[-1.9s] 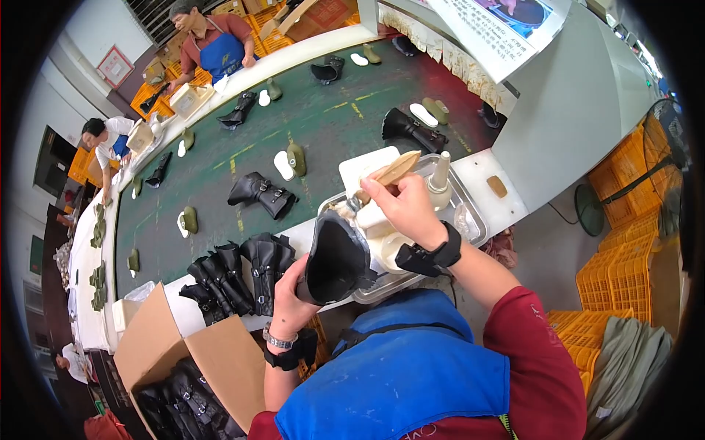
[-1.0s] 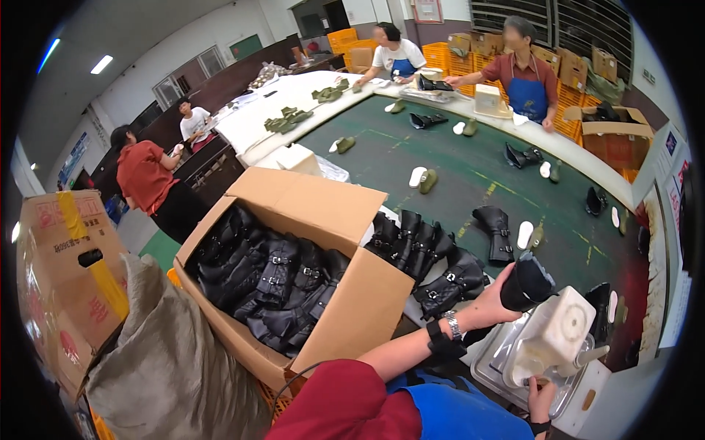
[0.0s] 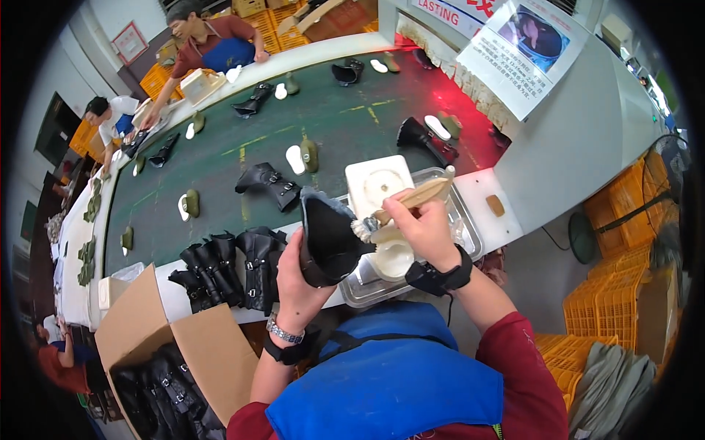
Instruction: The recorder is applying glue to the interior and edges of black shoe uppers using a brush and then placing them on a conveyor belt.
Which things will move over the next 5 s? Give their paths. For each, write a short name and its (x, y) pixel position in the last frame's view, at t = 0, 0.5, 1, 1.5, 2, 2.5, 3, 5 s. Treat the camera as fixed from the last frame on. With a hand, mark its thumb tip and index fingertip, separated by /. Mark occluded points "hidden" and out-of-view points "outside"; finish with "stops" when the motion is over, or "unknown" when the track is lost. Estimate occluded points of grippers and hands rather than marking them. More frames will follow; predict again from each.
wooden glue brush: (405, 202) (391, 214) (386, 211) (369, 225) (365, 241) (402, 186) (304, 248) (402, 186)
black buckled boot upper: (328, 240) (317, 239) (309, 237) (303, 235) (305, 236) (286, 256) (317, 292) (293, 280)
left hand: (340, 271)/(300, 230) (326, 265)/(293, 231) (320, 262)/(286, 230) (310, 259)/(279, 230) (298, 255)/(281, 230) (283, 280)/(281, 234) (281, 304)/(318, 278) (290, 317)/(301, 253)
right hand: (390, 204)/(387, 208) (374, 217)/(373, 219) (373, 209)/(370, 211) (352, 229)/(353, 231) (343, 250)/(343, 251) (391, 182)/(383, 184) (295, 266)/(289, 261) (400, 176)/(393, 183)

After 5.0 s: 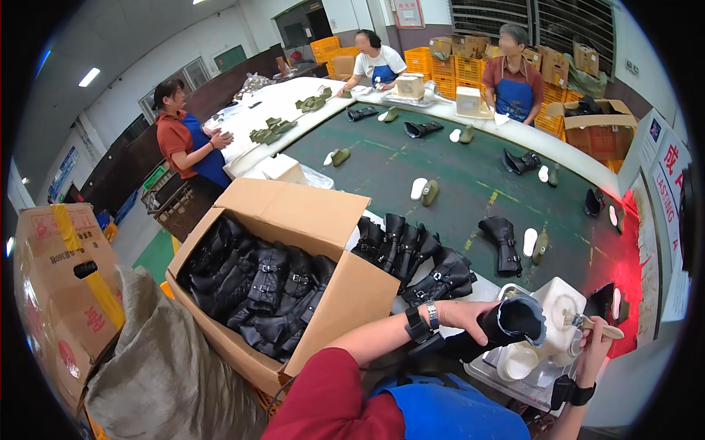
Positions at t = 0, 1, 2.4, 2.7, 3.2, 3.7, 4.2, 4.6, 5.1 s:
wooden glue brush: (595, 327) (585, 326) (594, 350) (598, 326) (561, 312) (559, 332) (580, 353) (576, 375) (569, 375)
black buckled boot upper: (504, 327) (498, 326) (503, 309) (489, 313) (489, 337) (498, 319) (461, 271) (433, 152) (384, 185)
left hand: (483, 349)/(519, 314) (471, 348)/(513, 314) (488, 343)/(506, 289) (468, 344)/(493, 298) (461, 363)/(495, 325) (477, 340)/(504, 301) (455, 253)/(468, 253) (434, 144)/(419, 139) (393, 188)/(380, 168)
right hand: (600, 319)/(592, 320) (590, 319)/(586, 322) (594, 341)/(587, 343) (594, 317)/(586, 318) (547, 311)/(545, 310) (553, 327)/(549, 328) (580, 343)/(572, 345) (579, 368)/(572, 370) (572, 367)/(564, 373)

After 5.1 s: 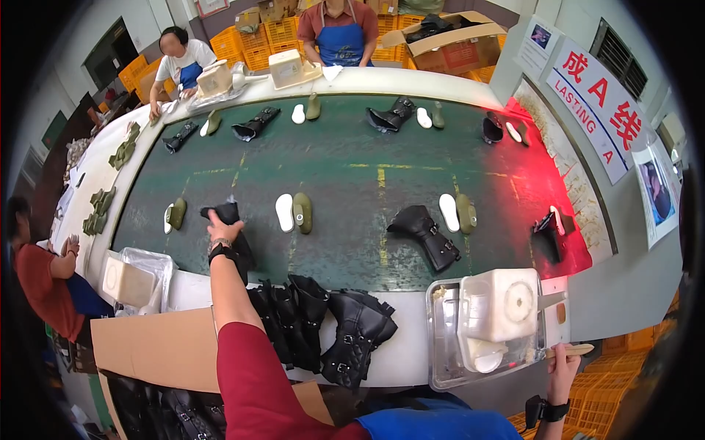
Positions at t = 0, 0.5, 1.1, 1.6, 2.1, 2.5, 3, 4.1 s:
wooden glue brush: (562, 352) (571, 348) (569, 342) (547, 331) (552, 341) (552, 350) (541, 339) (509, 354)
black buckled boot upper: (229, 231) (248, 222) stops
black buckled boot upper: (357, 333) (357, 333) (357, 333) (357, 333) (357, 333) (348, 315) (399, 327) (478, 374)
left hand: (241, 228)/(214, 210) (251, 198)/(246, 188) unknown
right hand: (561, 344)/(555, 352) (572, 340)/(565, 346) (571, 334)/(563, 339) (548, 324)/(541, 330) (554, 335)/(546, 339) (552, 344)/(545, 348) (543, 332)/(535, 336) (497, 362)/(487, 356)

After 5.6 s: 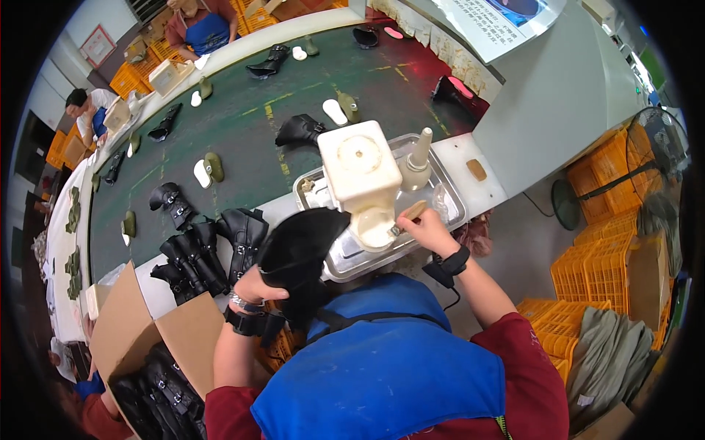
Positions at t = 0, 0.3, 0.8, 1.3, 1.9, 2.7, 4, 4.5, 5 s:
wooden glue brush: (409, 217) (418, 181) (379, 216) (368, 208) (367, 189) (355, 214) (352, 207) (355, 205) (361, 229)
black buckled boot upper: (301, 258) (324, 269) (323, 274) (326, 260) (316, 247) (297, 236) (275, 237) (273, 240) (252, 264)
left hand: (287, 295)/(304, 252) (301, 307)/(328, 260) (301, 312)/(326, 259) (312, 306)/(314, 242) (315, 282)/(293, 227) (301, 268)/(277, 221) (287, 265)/(250, 226) (288, 268)/(248, 228) (233, 252)/(256, 240)
right hand: (400, 221)/(401, 220) (414, 181)/(407, 184) (365, 227)/(358, 222) (359, 216)/(356, 214) (354, 196)/(355, 194) (345, 215)/(343, 219) (340, 209)/(337, 211) (346, 202)/(339, 207) (351, 231)/(361, 237)

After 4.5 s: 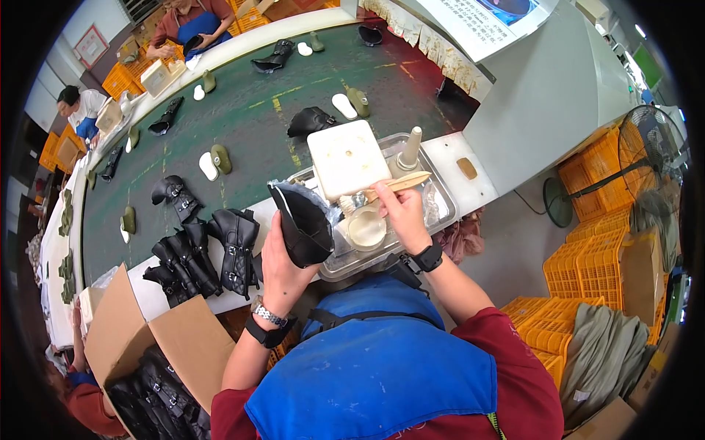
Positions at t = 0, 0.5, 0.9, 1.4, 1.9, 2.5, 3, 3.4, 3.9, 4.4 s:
wooden glue brush: (386, 189) (383, 217) (391, 219) (353, 215) (341, 228) (334, 222) (355, 194) (374, 225) (347, 232) (356, 225)
black buckled boot upper: (304, 224) (277, 252) (259, 238) (283, 220) (275, 221) (254, 232) (277, 231) (299, 264) stops
left hand: (316, 255)/(277, 212) (259, 239)/(279, 228) (261, 250)/(261, 220) (289, 254)/(261, 220) (283, 254)/(252, 221) (265, 250)/(236, 227) (279, 261)/(249, 223) (303, 291)/(290, 247) stops
right hand: (377, 187)/(369, 192) (374, 219)/(382, 225) (384, 220)/(392, 227) (340, 218)/(337, 218) (324, 233)/(326, 230) (318, 228)/(318, 230) (342, 192)/(340, 192) (364, 225)/(363, 227) (340, 231)/(353, 238) (346, 226)/(354, 231)

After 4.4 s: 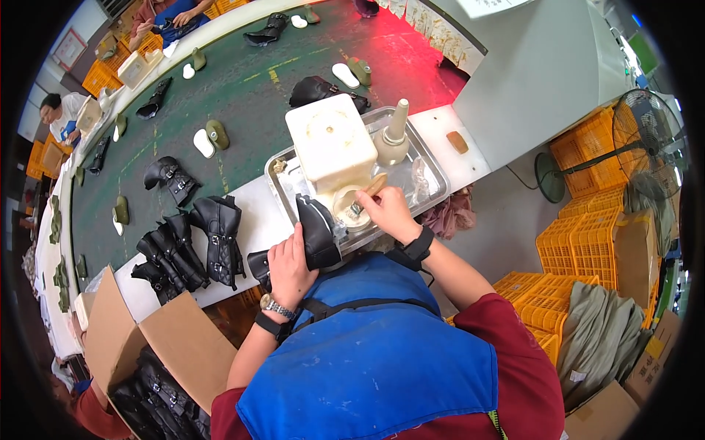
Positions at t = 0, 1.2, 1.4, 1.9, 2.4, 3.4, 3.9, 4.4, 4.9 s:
wooden glue brush: (368, 195) (320, 236) (317, 238) (407, 140) (290, 192) (377, 156) (378, 165) (327, 188) (297, 184)
black buckled boot upper: (306, 240) (240, 234) (240, 234) (247, 226) (294, 269) (258, 273) (213, 244) (102, 195) (70, 207)
left hand: (313, 269)/(296, 224) (227, 241)/(208, 212) (237, 235)/(231, 212) (250, 248)/(238, 208) (279, 293)/(307, 250) (258, 281)/(256, 235) (203, 247)/(206, 217) (93, 184)/(103, 181) (66, 198)/(71, 195)
right hand: (359, 196)/(365, 202) (311, 237)/(300, 237) (301, 245)/(297, 244) (381, 139)/(370, 141) (280, 219)/(276, 214) (368, 161)/(369, 168) (376, 161)/(373, 167) (322, 179)/(329, 181) (288, 187)/(294, 186)

